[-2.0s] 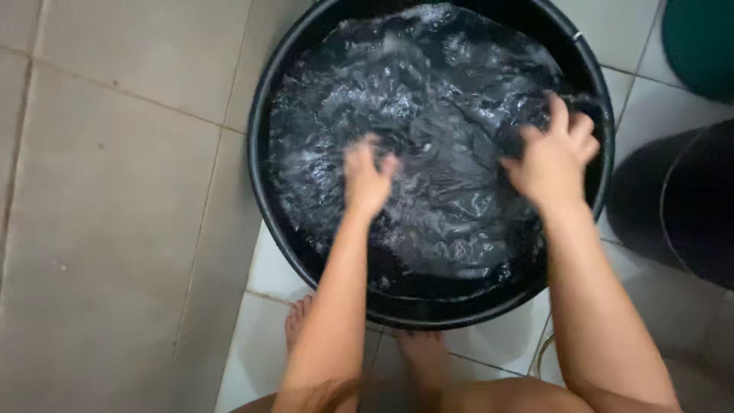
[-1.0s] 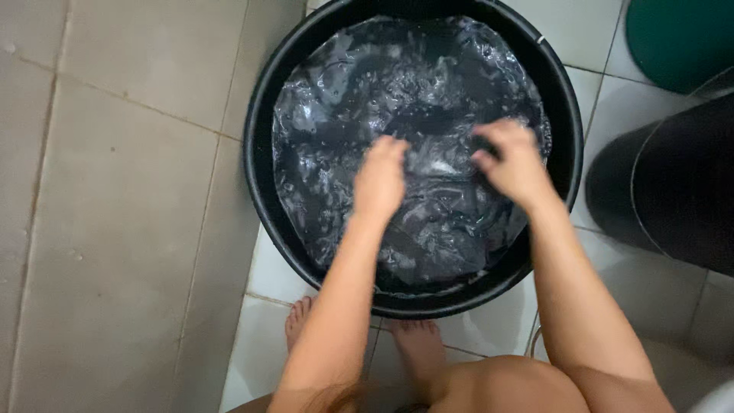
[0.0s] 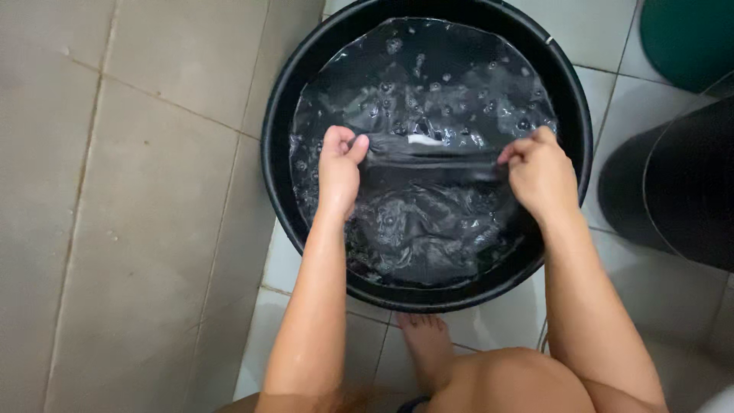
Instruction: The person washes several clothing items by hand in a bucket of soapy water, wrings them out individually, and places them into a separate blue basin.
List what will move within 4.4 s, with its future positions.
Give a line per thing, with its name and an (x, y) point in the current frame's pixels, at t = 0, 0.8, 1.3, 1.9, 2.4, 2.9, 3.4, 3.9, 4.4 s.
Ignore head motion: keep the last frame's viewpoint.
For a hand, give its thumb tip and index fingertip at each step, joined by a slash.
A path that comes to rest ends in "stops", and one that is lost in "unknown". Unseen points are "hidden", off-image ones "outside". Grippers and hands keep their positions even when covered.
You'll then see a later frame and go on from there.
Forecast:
dark gray garment: (430, 189) (423, 187) (430, 175) (426, 181) (487, 145) (456, 9) (416, 169) (469, 87) (507, 90)
left hand: (367, 136)/(357, 139) (380, 189)/(383, 147) (379, 178)/(377, 123) (388, 184)/(390, 154) outside outside (357, 168)/(349, 142) (453, 159)/(419, 72) (479, 104)/(477, 38)
right hand: (516, 158)/(502, 158) (467, 192)/(470, 133) (497, 163)/(483, 104) (476, 162)/(465, 140) (611, 52)/outside (524, 121)/(553, 86) (465, 192)/(483, 163) (502, 104)/(516, 38) (565, 136)/(521, 122)

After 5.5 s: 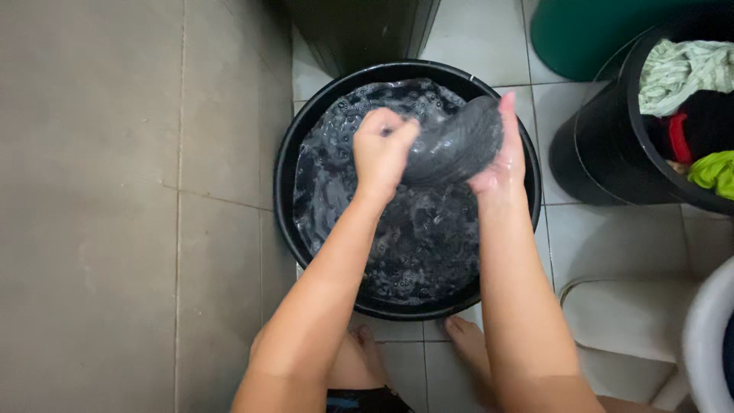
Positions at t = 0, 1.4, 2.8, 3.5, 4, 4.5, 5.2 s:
dark gray garment: (453, 147) (417, 163) (452, 196) (516, 154) outside outside outside
lime green garment: (714, 172) (714, 172) (714, 172) (714, 172) (714, 172) (714, 172) (668, 164)
left hand: (415, 123)/(404, 131) (397, 126)/(434, 143) (469, 196)/(479, 201) (460, 114)/(453, 108) outside (693, 212)/(701, 183) (540, 172)/(543, 149)
right hand: (513, 94)/(477, 108) (400, 168)/(421, 173) (419, 170)/(415, 177) (579, 91)/(563, 92) outside outside (722, 137)/outside

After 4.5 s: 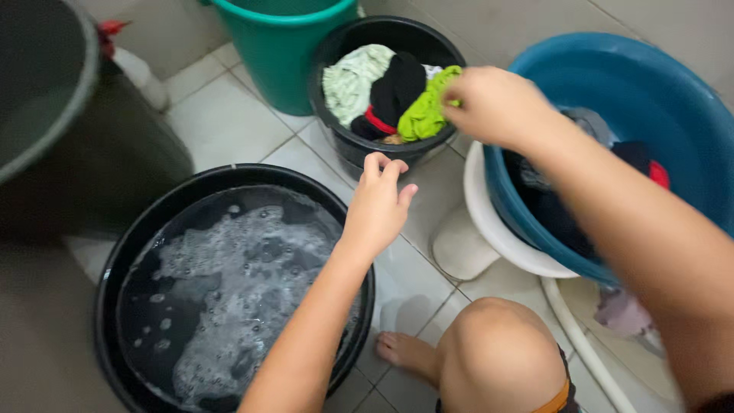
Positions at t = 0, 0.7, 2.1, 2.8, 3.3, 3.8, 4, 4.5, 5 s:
lime green garment: (428, 107) (428, 131) (234, 290) (270, 321) (238, 290) (212, 316) (212, 319) (231, 299) (210, 318)
left hand: (415, 188)/(404, 167) (316, 223)/(305, 205) (245, 309)/(215, 311) (220, 306)/(203, 303) (239, 309)/(216, 311) (194, 315)/(211, 294) (196, 308)/(215, 291) (220, 301)/(193, 314) (197, 298)/(219, 278)
right hand: (452, 116)/(452, 107) (435, 100)/(474, 70) (262, 288)/(247, 274) (281, 294)/(277, 294) (251, 306)/(227, 269) (198, 377)/(190, 358) (206, 338)/(212, 332) (242, 301)/(216, 272) (199, 371)/(191, 346)

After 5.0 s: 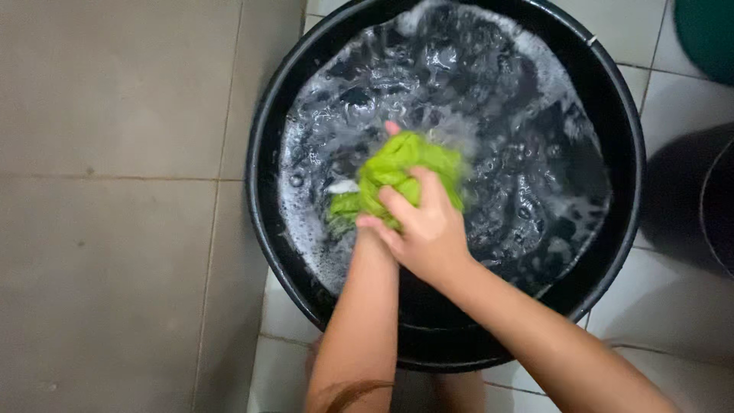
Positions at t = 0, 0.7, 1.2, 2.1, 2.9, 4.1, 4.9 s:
lime green garment: (407, 174) (462, 155) (441, 178) (414, 185) (432, 171) (427, 175) (477, 127)
left hand: (406, 134)/(434, 135) (416, 173)/(402, 150) (368, 149)/(325, 124) (397, 154)/(412, 152) (364, 144)/(386, 137) (376, 144)/(393, 138) (434, 206)/(417, 176)
right hand: (371, 223)/(393, 197) (503, 194)/(530, 194) (488, 162)/(508, 114) (406, 185)/(417, 197) (409, 204)/(431, 181) (406, 211)/(422, 185) (511, 168)/(503, 117)

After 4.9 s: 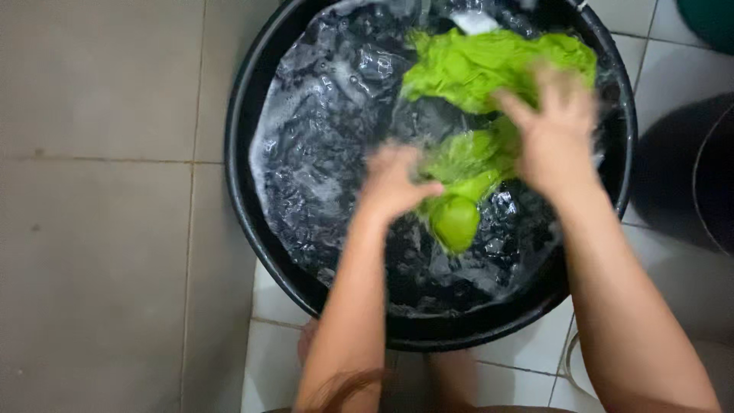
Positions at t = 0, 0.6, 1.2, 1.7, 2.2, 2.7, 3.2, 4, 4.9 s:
lime green garment: (482, 109) (453, 147) (442, 170) (426, 170) (433, 170) (425, 184) (398, 181) (404, 172) (415, 144)
left hand: (436, 191)/(419, 160) (415, 156)/(403, 147) (402, 179)/(389, 151) (396, 143)/(414, 130) (358, 125)/(365, 142) (366, 141)/(366, 134) (397, 149)/(414, 146) (362, 133)/(394, 124) (392, 185)/(374, 162)
right hand: (516, 151)/(508, 98) (505, 144)/(513, 114) (435, 184)/(437, 138) (383, 207)/(392, 187) (477, 107)/(491, 116) (454, 165)/(453, 134) (394, 183)/(405, 187) (397, 207)/(397, 183) (432, 198)/(424, 166)

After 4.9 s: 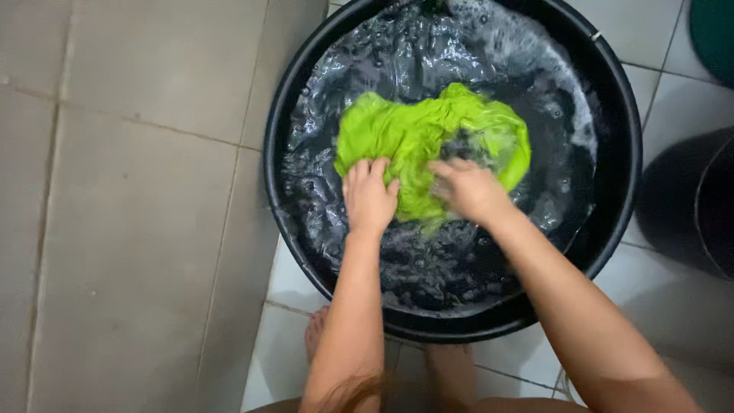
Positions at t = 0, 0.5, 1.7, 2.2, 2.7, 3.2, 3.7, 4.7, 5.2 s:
lime green garment: (424, 143) (446, 146) (450, 163) (469, 164) (435, 178) (494, 183) (473, 61) (437, 131) (488, 53)
left hand: (401, 181)/(386, 159) (384, 197)/(382, 185) (403, 206)/(399, 156) (387, 180)/(394, 128) (395, 203)/(398, 161) (617, 12)/outside unknown
right hand: (438, 194)/(432, 165) (451, 193)/(456, 168) (521, 178)/(518, 136) (537, 176)/(544, 130) (476, 203)/(481, 154) (634, 19)/outside (500, 143)/(497, 116) (494, 128)/(484, 96) (675, 2)/outside

